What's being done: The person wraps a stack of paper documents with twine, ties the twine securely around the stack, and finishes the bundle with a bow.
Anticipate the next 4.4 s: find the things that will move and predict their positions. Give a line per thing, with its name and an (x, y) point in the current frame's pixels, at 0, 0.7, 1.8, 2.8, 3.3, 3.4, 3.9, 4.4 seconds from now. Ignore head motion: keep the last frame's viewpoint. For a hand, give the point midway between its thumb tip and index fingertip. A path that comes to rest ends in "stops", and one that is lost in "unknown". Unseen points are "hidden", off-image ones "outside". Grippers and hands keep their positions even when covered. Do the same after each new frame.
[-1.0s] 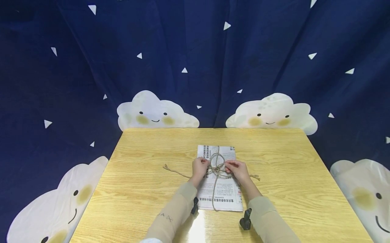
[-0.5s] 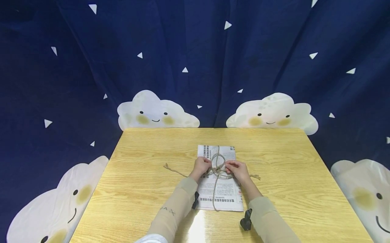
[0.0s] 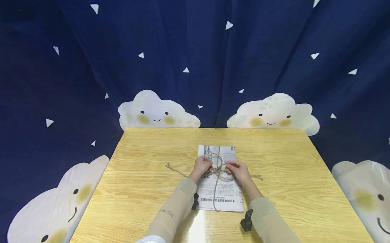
left hand: (212, 164) (218, 172) (212, 164) (216, 166) (215, 164) (215, 165) (216, 168) (217, 170)
right hand: (227, 164) (228, 163) (228, 164) (228, 166) (227, 167) (227, 167) (227, 169) (225, 179)

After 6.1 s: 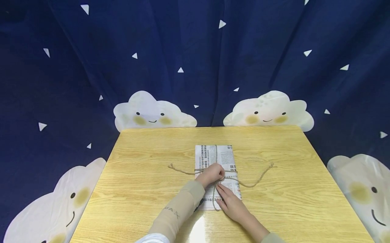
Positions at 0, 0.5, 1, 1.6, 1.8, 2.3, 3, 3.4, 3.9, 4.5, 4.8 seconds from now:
brown twine: (221, 173) (220, 172) (219, 170) (215, 168) (213, 168) (212, 166) (214, 165) stops
left hand: (222, 178) (224, 175) (222, 169) (212, 165) (209, 165) (197, 163) (191, 164) (190, 164) (194, 155) (193, 157) (191, 158)
right hand: (218, 193) (220, 189) (221, 186) (229, 168) (230, 164) (232, 162) (236, 160) (238, 160) (235, 158) (238, 156) (239, 157)

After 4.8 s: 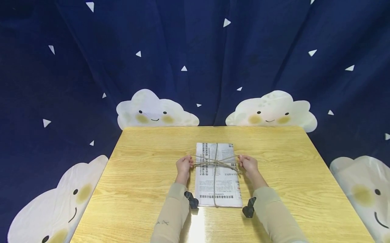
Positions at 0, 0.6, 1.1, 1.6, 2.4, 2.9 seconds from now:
left hand: (193, 157) (198, 149) (196, 149) (178, 129) (189, 116) (192, 123)
right hand: (241, 157) (237, 150) (241, 151) (258, 131) (249, 112) (246, 119)

